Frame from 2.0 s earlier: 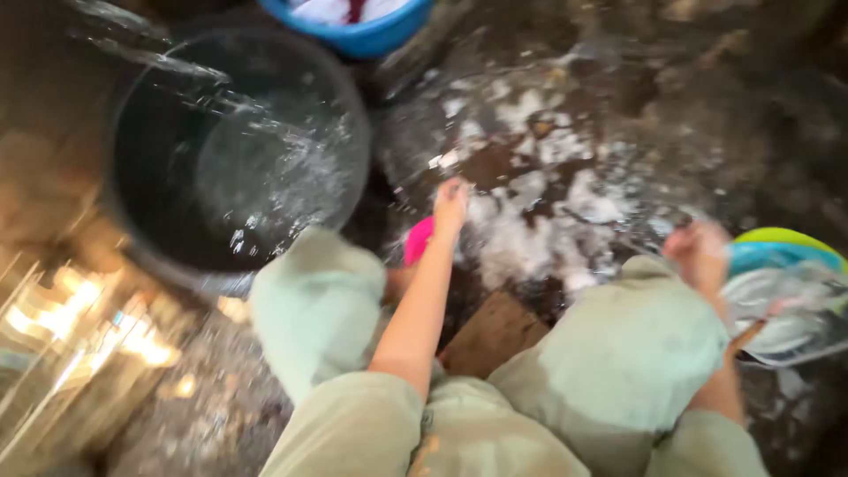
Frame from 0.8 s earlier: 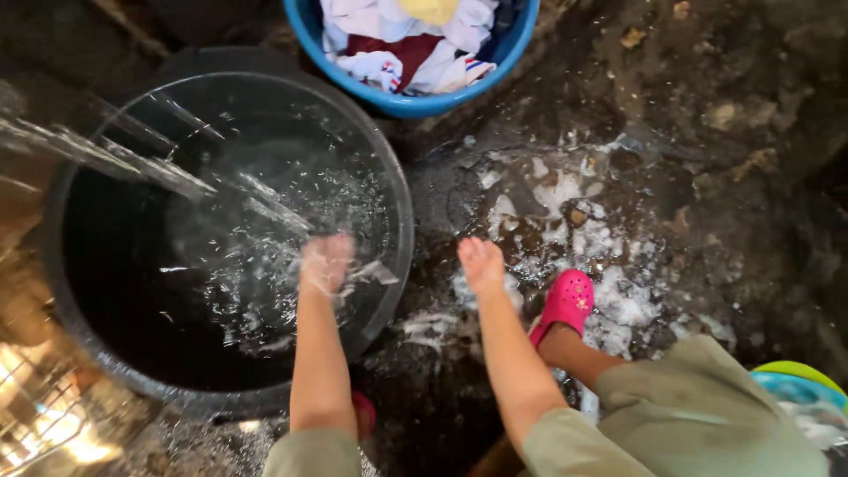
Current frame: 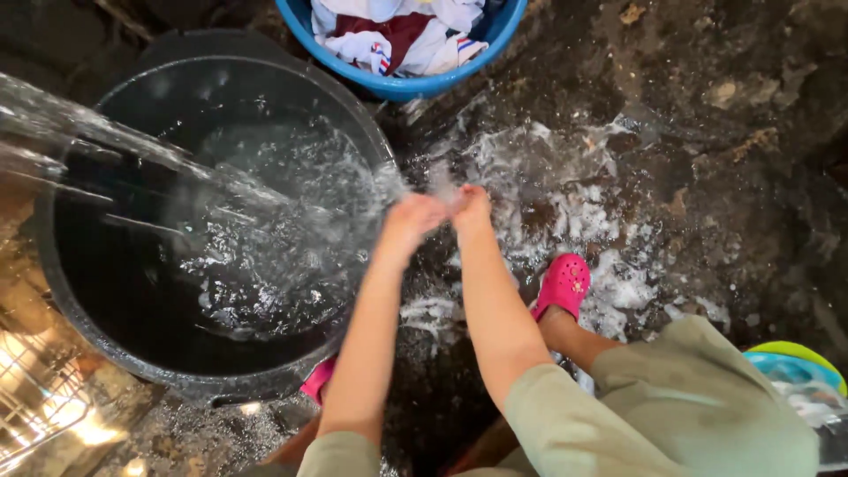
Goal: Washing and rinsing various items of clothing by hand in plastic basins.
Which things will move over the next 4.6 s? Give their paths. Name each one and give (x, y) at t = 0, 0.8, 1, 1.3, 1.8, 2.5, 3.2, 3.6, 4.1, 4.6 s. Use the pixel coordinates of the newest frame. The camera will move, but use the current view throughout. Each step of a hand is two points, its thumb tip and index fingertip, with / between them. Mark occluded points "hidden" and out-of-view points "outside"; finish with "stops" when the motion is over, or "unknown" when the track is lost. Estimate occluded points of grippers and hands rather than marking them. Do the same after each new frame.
blue plastic basin: (400, 34) (412, 1) (458, 64) (522, 167) (523, 216) (514, 219) stops
pale yellow garment: outside outside outside outside outside (522, 200) (171, 162) (273, 322) stops
bluish white garment: (371, 7) (371, 7) (371, 7) (371, 7) (371, 7) (371, 7) (371, 7) (371, 7) (463, 244) (529, 362)
left hand: (430, 204)/(438, 206) (399, 255)/(380, 248) (400, 256)/(378, 245) (402, 245)/(380, 239) (421, 269)/(408, 239) (411, 294)/(376, 262) (215, 203)/(156, 185) (274, 222)/(225, 203) (347, 258)/(312, 234) (492, 292)/(435, 233)
right hand: (473, 186)/(468, 188) (443, 110)/(453, 115) (493, 171)/(494, 170) (520, 276)/(513, 268) (514, 320)/(510, 313) (559, 200)/(559, 183) (282, 158)/(260, 97) (493, 230)/(507, 182) (519, 227)/(532, 213) (692, 353)/(680, 315)

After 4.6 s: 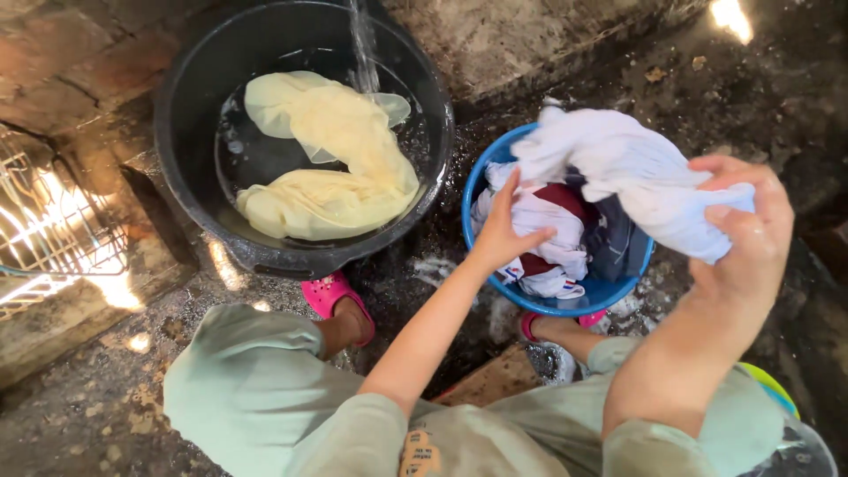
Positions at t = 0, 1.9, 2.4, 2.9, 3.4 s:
bluish white garment: (633, 172) (286, 97) (294, 82) (299, 70) (343, 157)
left hand: (550, 229)/(516, 175) outside unknown
right hand: (718, 224)/(715, 196) (293, 54)/outside unknown

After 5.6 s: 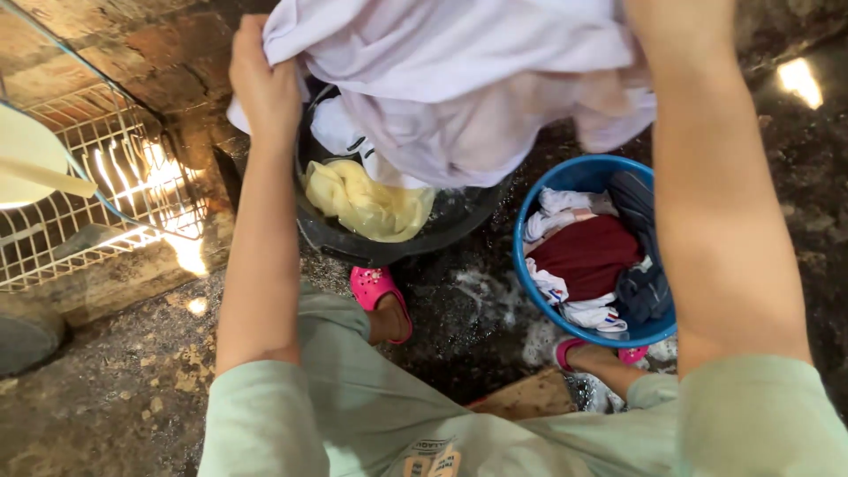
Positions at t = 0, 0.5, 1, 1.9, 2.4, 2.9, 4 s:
pale pinkish white shirt: (444, 80) (429, 125) (452, 164) (428, 174) stops
maroon garment with white sock: (583, 257) (583, 257) (586, 274) (658, 275) (597, 147) (417, 141) (387, 197)
dark navy trousers: (641, 252) (641, 252) (641, 252) (641, 252) (641, 252) (641, 252) (620, 261)
left hand: (287, 44)/(280, 26) (367, 155)/(342, 119) (431, 190)/(416, 160) (530, 283)/(532, 232) (527, 187)/(515, 143) (361, 153)/(356, 150) (440, 222)/(419, 190)

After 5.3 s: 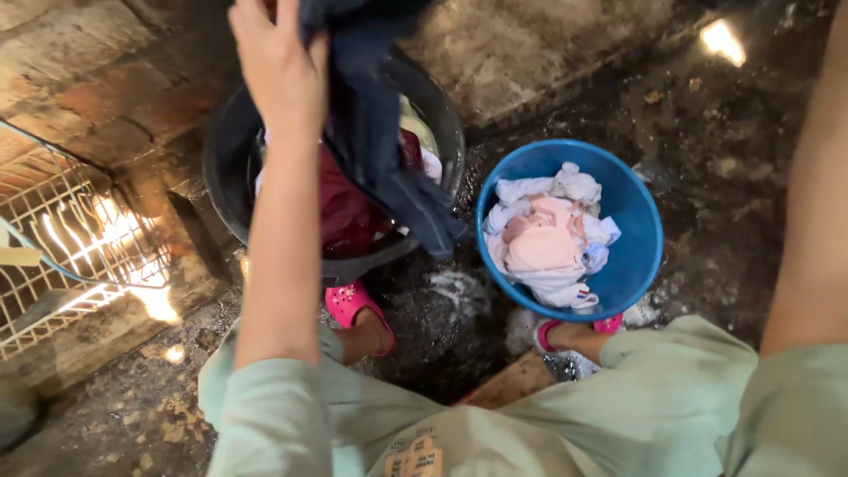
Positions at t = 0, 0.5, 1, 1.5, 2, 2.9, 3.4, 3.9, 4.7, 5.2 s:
dark navy trousers: (371, 99) (363, 82) (359, 72) (333, 149) (274, 122) stops
light pink garment: (541, 245) (541, 245) (541, 245) (541, 245) (548, 246) (580, 148) (529, 78) (370, 101) (346, 160) (354, 182)

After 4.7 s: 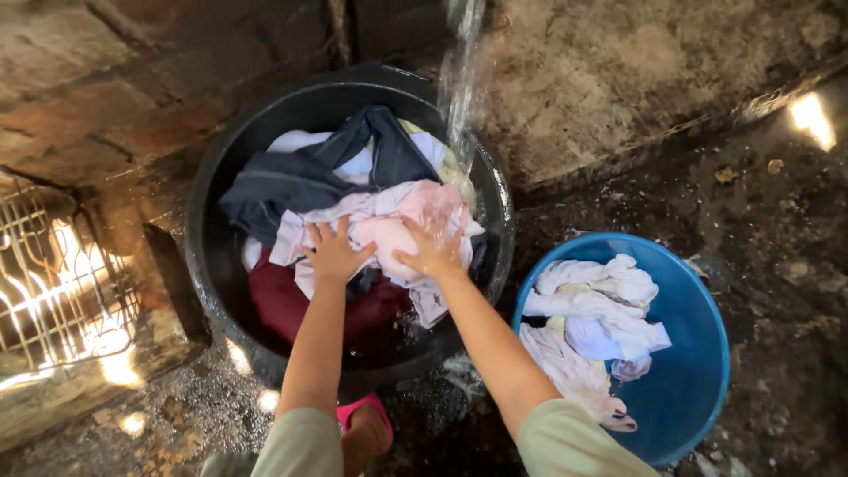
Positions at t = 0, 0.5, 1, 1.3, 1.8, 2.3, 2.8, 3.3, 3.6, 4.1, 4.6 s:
light pink garment: (384, 232) (388, 247) (394, 254) (412, 259) (425, 252) (392, 225) stops
white T-shirt: (590, 313) (590, 313) (590, 313) (590, 313) (590, 313) (563, 300) (584, 285) (697, 361) outside outside (605, 366)
left hand: (377, 249)/(346, 215) (377, 253)/(349, 237) (383, 263)/(366, 250) (384, 266)/(371, 254) (396, 257)/(369, 232) (390, 243)/(364, 221) (611, 315)/(607, 270) (593, 343)/(565, 282) (600, 418)/(588, 343) (724, 337)/(788, 322) (575, 252)/(575, 227)
right hand: (393, 257)/(404, 217) (394, 265)/(406, 229) (394, 271)/(411, 234) (400, 270)/(412, 228) (572, 291)/(579, 271) (573, 321)/(589, 307) (624, 324)/(619, 294) outside outside outside (668, 331)/(660, 289)

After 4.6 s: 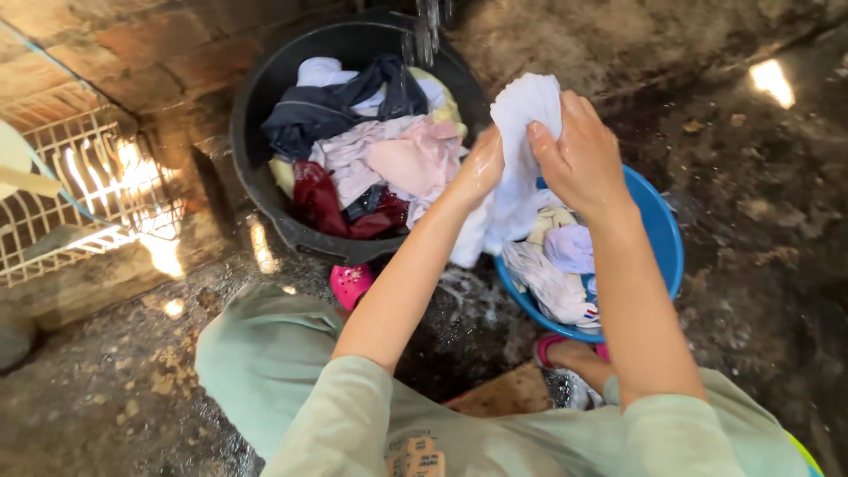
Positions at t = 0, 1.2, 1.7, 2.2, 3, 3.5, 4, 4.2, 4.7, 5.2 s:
bluish white garment: (322, 73) (322, 73) (322, 73) (334, 113) (387, 136) stops
white T-shirt: (514, 159) (410, 80) (385, 184) (398, 216) (384, 227) (386, 219) (399, 215) (389, 217) (392, 197) (381, 185)
small lavender cloth: (570, 248) (570, 248) (570, 248) (570, 248) (570, 248) (570, 248) (570, 248) (570, 248) (579, 296) (583, 263)
left hand: (508, 113)/(514, 109) (235, 39)/(226, 43) (306, 128)/(299, 121) (332, 113)/(327, 110) (389, 239)/(383, 196) (378, 229)/(379, 198) (377, 224)/(372, 206) (369, 218)/(358, 213) (375, 202)/(359, 189) (504, 248)/(501, 249)

